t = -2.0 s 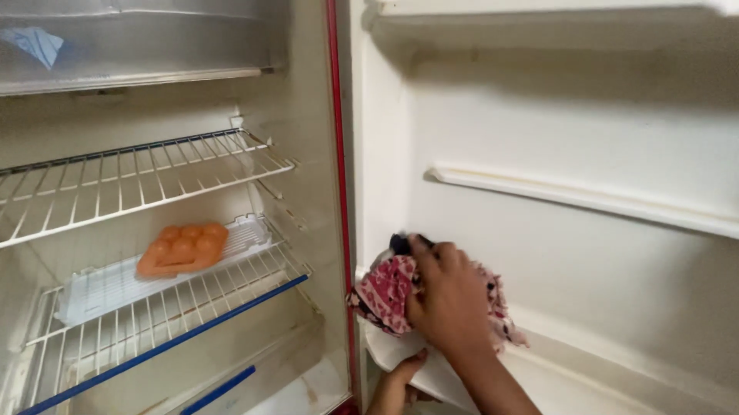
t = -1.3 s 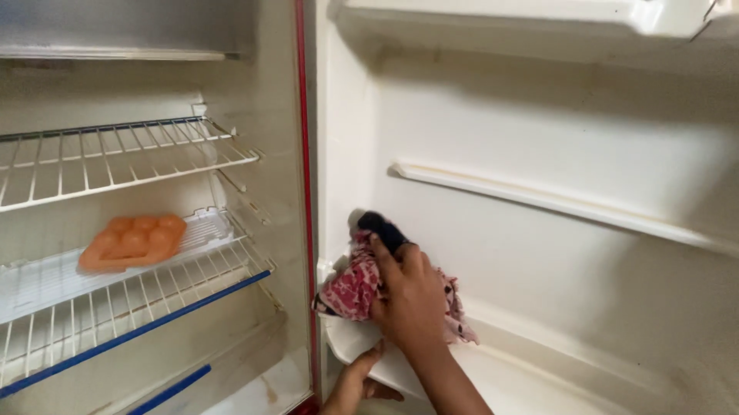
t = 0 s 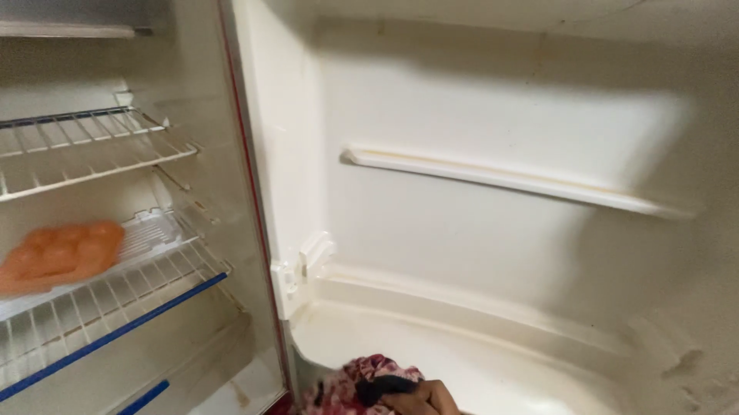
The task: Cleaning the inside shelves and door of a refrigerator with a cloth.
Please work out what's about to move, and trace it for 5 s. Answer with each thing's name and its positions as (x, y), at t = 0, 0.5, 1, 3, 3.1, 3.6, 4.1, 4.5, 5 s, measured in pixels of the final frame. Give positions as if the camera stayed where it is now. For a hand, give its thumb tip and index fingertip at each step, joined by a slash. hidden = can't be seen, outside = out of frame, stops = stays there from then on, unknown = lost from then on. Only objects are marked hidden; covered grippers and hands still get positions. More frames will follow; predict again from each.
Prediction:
pink patterned cloth: (364, 388) hidden hidden hidden (458, 326) (365, 338) (541, 343) (545, 327) (465, 320)
refrigerator door with white shelves: (491, 202) (491, 202) (491, 202) (491, 202) (491, 202) (509, 213) (500, 211) (493, 193) (493, 189)

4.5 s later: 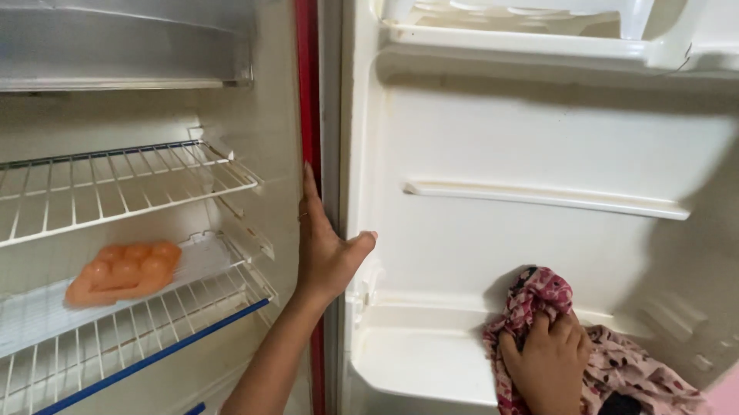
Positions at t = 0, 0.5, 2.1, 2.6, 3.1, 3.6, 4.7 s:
pink patterned cloth: (572, 346) (496, 337) hidden hidden hidden (644, 387) outside
refrigerator door with white shelves: (537, 217) (535, 213) (474, 211) (493, 276) stops
right hand: (504, 336)/(546, 315) (438, 334)/(450, 313) unknown

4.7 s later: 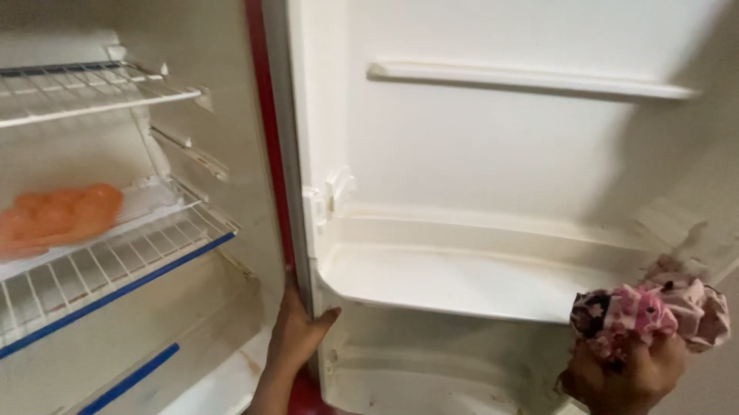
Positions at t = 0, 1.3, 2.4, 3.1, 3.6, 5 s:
pink patterned cloth: (647, 317) (393, 358) (490, 371) (491, 385) (414, 387) (586, 405)
left hand: (338, 308)/(286, 267) (332, 316)/(286, 276) (334, 320)/(288, 278) (343, 321)/(289, 285) (341, 318)/(288, 282) (411, 337)/(342, 263)
right hand: (591, 336)/(611, 330) (383, 331)/(394, 309) (512, 326)/(549, 327) (454, 402)/(462, 383) (382, 399)/(391, 379) (599, 371)/(571, 375)

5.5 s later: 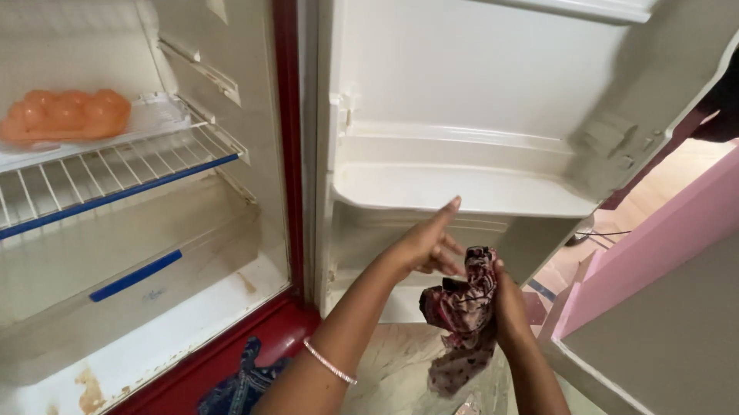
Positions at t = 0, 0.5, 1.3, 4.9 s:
pink patterned cloth: (464, 314) (501, 313) (483, 290) (485, 291)
refrigerator door with white shelves: (485, 81) (465, 95) (472, 108) (439, 140)
red drawer with white perforated basket: (237, 363) (237, 363) (237, 363) (231, 392)
left hand: (450, 193)/(461, 241) (424, 186)/(438, 209) (333, 258)/(328, 279) outside/(233, 383)
right hand: (504, 266)/(485, 268) (563, 270)/(539, 265) (565, 250)/(533, 231) (516, 244)/(503, 248)

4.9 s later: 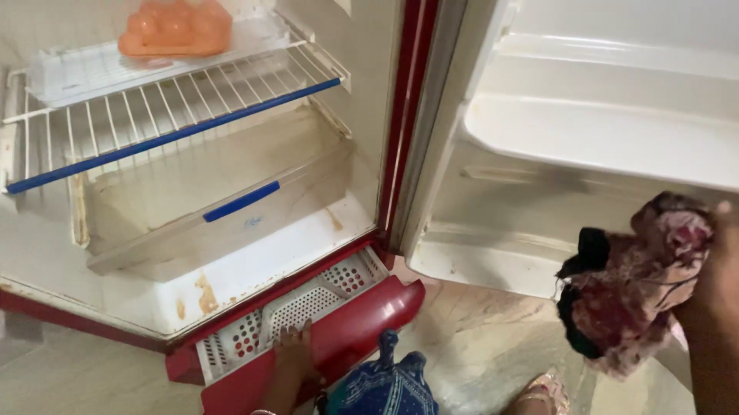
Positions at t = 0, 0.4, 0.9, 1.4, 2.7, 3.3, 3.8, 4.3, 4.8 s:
pink patterned cloth: (629, 282) (580, 381) (598, 404) outside outside outside outside (393, 410) outside
refrigerator door with white shelves: (600, 75) (550, 159) stops
red drawer with white perforated basket: (309, 332) (299, 352) (310, 366) (304, 334) (325, 372) (323, 365) stops
left hand: (321, 379)/(308, 320) (321, 378)/(304, 325) (291, 392)/(271, 332) (326, 373)/(304, 321) outside/(335, 393) outside outside unknown
right hand: (705, 231)/(669, 231) (592, 299)/(587, 322) (621, 318)/(608, 332) (686, 377)/(682, 388) (683, 375)/(673, 387) (654, 398)/(662, 400) (382, 392)/(407, 373) (350, 373)/(377, 360) (403, 404)/(427, 391)

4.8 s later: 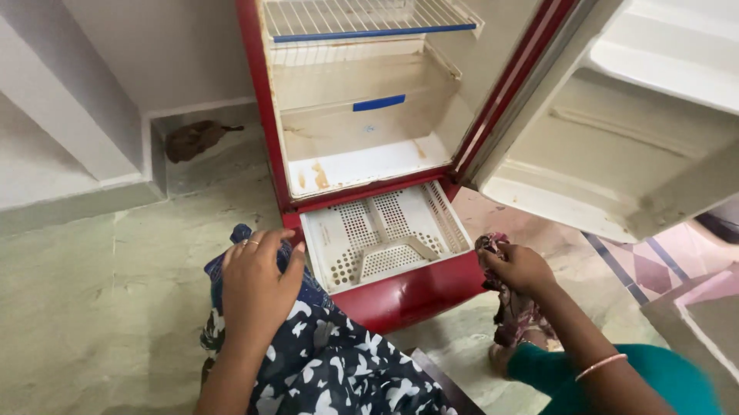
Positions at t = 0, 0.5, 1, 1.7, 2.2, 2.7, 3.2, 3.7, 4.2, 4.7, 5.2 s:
pink patterned cloth: (510, 294) (427, 268) (447, 277) (420, 276) (420, 245) (411, 269) (403, 269) (410, 243) (405, 221) (415, 219) (389, 225)
left hand: (297, 250)/(288, 237) (385, 161)/(377, 157) (370, 177)/(362, 176) (343, 165)/(335, 162) (350, 170)/(342, 167) (361, 169)/(355, 165) (358, 169)/(349, 167) (338, 213)/(344, 172) (320, 207)/(335, 178) (323, 209)/(333, 175) (321, 211)/(329, 174)
right hand: (484, 251)/(497, 256) (397, 279)/(402, 266) (413, 273)/(420, 266) (391, 270)/(403, 260) (407, 243)/(417, 232) (401, 260)/(404, 263) (385, 264)/(392, 264) (404, 229)/(407, 234) (400, 228)/(399, 216) (411, 232)/(420, 230) (379, 214)/(385, 210)

